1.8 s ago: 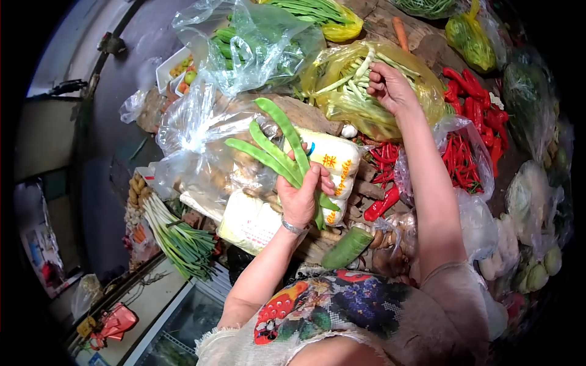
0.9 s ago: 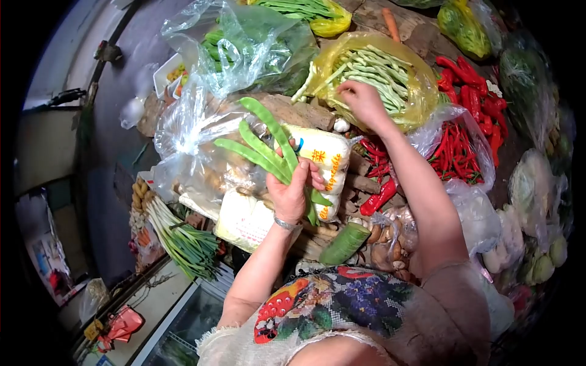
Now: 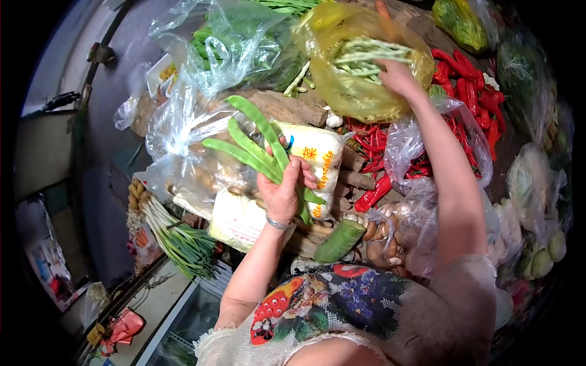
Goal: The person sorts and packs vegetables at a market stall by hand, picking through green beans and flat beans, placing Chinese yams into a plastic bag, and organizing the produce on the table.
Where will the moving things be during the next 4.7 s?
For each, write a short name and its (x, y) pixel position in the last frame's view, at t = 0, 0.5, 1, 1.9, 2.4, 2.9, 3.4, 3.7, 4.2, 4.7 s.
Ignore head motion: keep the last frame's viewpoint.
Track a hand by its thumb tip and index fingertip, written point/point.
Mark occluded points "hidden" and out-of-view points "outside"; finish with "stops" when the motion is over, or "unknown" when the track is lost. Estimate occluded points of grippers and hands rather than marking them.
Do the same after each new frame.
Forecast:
right hand: (382, 76)/(375, 61) (371, 120)/(368, 111) (372, 106)/(377, 71) (377, 100)/(379, 77) (396, 96)/(394, 74) (403, 79)/(409, 54) (386, 76)/(392, 43) (398, 85)/(388, 54) (378, 86)/(380, 52) (366, 82)/(358, 64)

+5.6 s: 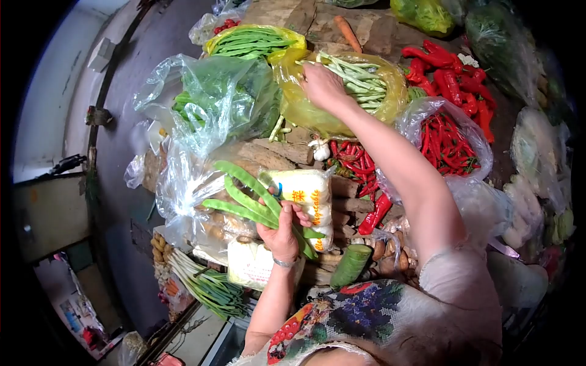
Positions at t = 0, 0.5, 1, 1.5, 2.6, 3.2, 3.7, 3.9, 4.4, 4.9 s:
bunch of flat green beans: (263, 210) (260, 213) (254, 267) (233, 278) (247, 225) (228, 271) (225, 303) (222, 291) (225, 275) (229, 275)
long pale green bean: (307, 64) (281, 180) (279, 255) (250, 271) hidden hidden hidden hidden hidden hidden
yellow plastic bag of pale beans: (342, 93) (342, 93) (342, 93) (342, 93) (337, 92) (332, 101) (338, 94) stops
printed pack of baby cabbage: (302, 206) (302, 206) (302, 206) (302, 206) (302, 206) (302, 206) (294, 210) (295, 205) (287, 224) (294, 229)
wrapped pack of baby cabbage: (256, 265) (256, 265) (256, 265) (256, 265) (256, 265) (256, 265) (256, 265) (264, 262) (271, 258) (267, 256)
left hand: (287, 205)/(272, 188) (279, 210)/(267, 189) (284, 265)/(274, 251) (250, 275)/(239, 259) (270, 222)/(265, 215) (249, 269)/(243, 256) (234, 295)/(227, 289) (236, 287)/(224, 276) (241, 278)/(232, 262) (241, 277)/(233, 259)
right hand: (304, 82)/(309, 78) (350, 200)/(349, 190) (343, 193)/(349, 190) (281, 207)/(272, 169) (364, 88)/(377, 69) (363, 144)/(360, 109) (324, 226)/(332, 176) (310, 223)/(325, 186) (288, 259)/(317, 215) (301, 267)/(332, 233)

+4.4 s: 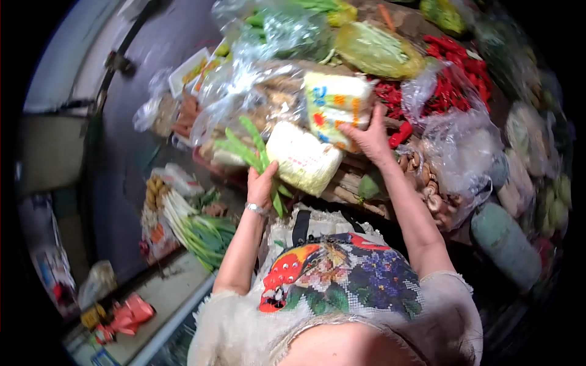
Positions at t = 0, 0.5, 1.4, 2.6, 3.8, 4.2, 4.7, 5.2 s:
bunch of flat green beans: (256, 160) (259, 163) (280, 175) (346, 170) (429, 128) (416, 130) (416, 147) (386, 165)
printed pack of baby cabbage: (337, 110) (343, 106) (502, 121) (506, 109) stops
wrapped pack of baby cabbage: (303, 158) (300, 159) (316, 155) (367, 129) (501, 116) (505, 114) (492, 113) (492, 113)
left hand: (276, 162)/(266, 150) (275, 163)/(268, 149) (293, 162)/(290, 164) (346, 144)/(348, 144) (450, 143)/(432, 119) (434, 149)/(428, 134) (431, 151)/(423, 129) (397, 167)/(397, 146)
right hand: (341, 124)/(367, 99) (354, 129)/(380, 108) (523, 145)/(518, 130) (518, 124)/(512, 117) (527, 145)/(513, 126) (517, 134)/(503, 115) (437, 170)/(433, 136) (417, 171)/(411, 154)

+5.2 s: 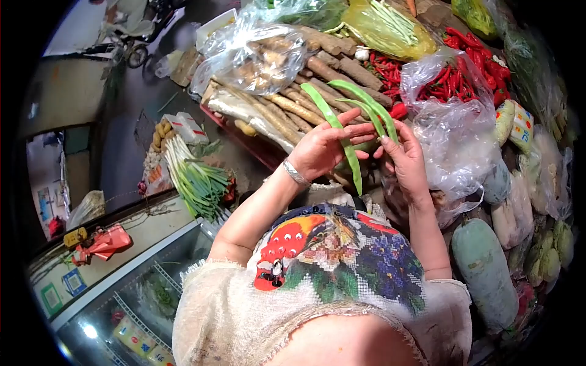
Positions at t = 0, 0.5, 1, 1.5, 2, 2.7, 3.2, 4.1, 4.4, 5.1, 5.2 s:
bunch of flat green beans: (346, 126) (268, 141) (236, 151) (225, 137) (248, 102) (363, 28) outside outside hidden hidden hidden
single flat green bean: hidden (344, 118) (357, 107) (388, 60) hidden hidden (359, 44) stops
clear plastic bag of yams: (255, 59) (255, 59) (255, 59) (255, 59) (255, 59) (255, 59) (255, 59) (255, 59) (255, 59) (238, 59) (237, 58)
left hand: (350, 126)/(364, 110) (287, 133)/(306, 114) (244, 139)/(265, 111) (221, 112)/(235, 113) (252, 87)/(266, 84) (279, 131)/(280, 121) (287, 128)/(286, 121) (285, 128)/(284, 116) (285, 128)/(284, 119) (236, 111)/(240, 100) (209, 80)/(210, 66)
right hand: (382, 141)/(382, 123) (307, 164)/(312, 133) (319, 157)/(328, 132) (365, 81)/(373, 58) (289, 109)/(292, 80) (378, 52)/(369, 49) outside (319, 21)/(315, 18) (306, 41)/(304, 34) (245, 57)/(245, 45) (253, 58)/(254, 48)

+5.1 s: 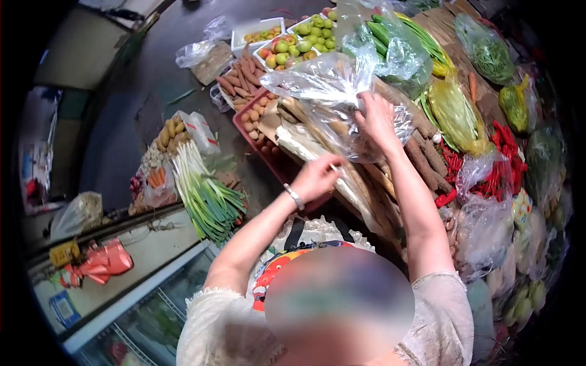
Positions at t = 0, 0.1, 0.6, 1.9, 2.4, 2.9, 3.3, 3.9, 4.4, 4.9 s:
clear plastic bag of yams: (337, 102) (343, 104) (369, 113) (451, 209) (452, 205) (463, 212) (451, 205) (446, 215) (439, 207) (429, 191)
left hand: (339, 174)/(344, 161) (320, 127)/(328, 110) (358, 90)/(363, 82) (467, 238)/(465, 226) (420, 186)/(417, 186) (419, 203)/(432, 183) (427, 223)/(429, 218) (428, 171)/(420, 154) (407, 198)/(427, 182) (395, 183)/(416, 167)
right hand: (358, 112)/(360, 96) (363, 114)/(365, 102) (383, 93)/(387, 88) (476, 239)/(478, 237) (511, 228)/(511, 228) (516, 241)/(526, 233) (457, 241)/(461, 238) (437, 267)/(442, 253) (482, 214)/(492, 201) (469, 181)/(475, 170)

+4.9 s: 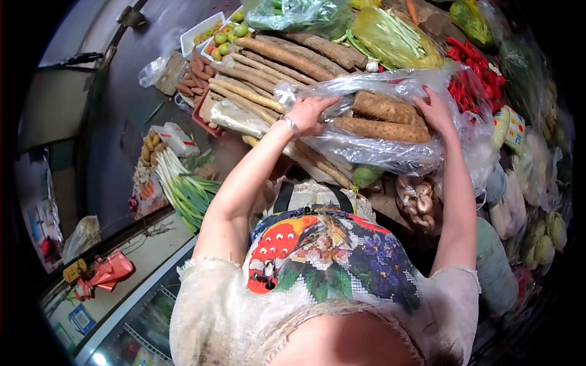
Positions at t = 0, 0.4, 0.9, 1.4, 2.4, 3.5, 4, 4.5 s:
thick cut piece of Chinese yam: (385, 107) (383, 107) (377, 105) (411, 112) (229, 118) (282, 41) stops
left hand: (319, 122)/(337, 98) (327, 137)/(344, 117) (329, 148)/(343, 129) (341, 147)/(354, 126) (197, 121)/(214, 106) (237, 133)/(243, 123) (238, 141)/(242, 133) (272, 120)/(264, 98)
right hand: (416, 98)/(425, 86) (388, 111)/(390, 100) (373, 116)/(376, 96) (416, 134)/(423, 95) (332, 108)/(325, 88) (301, 58)/(308, 43) (298, 73)/(297, 61) (300, 108)/(293, 95)

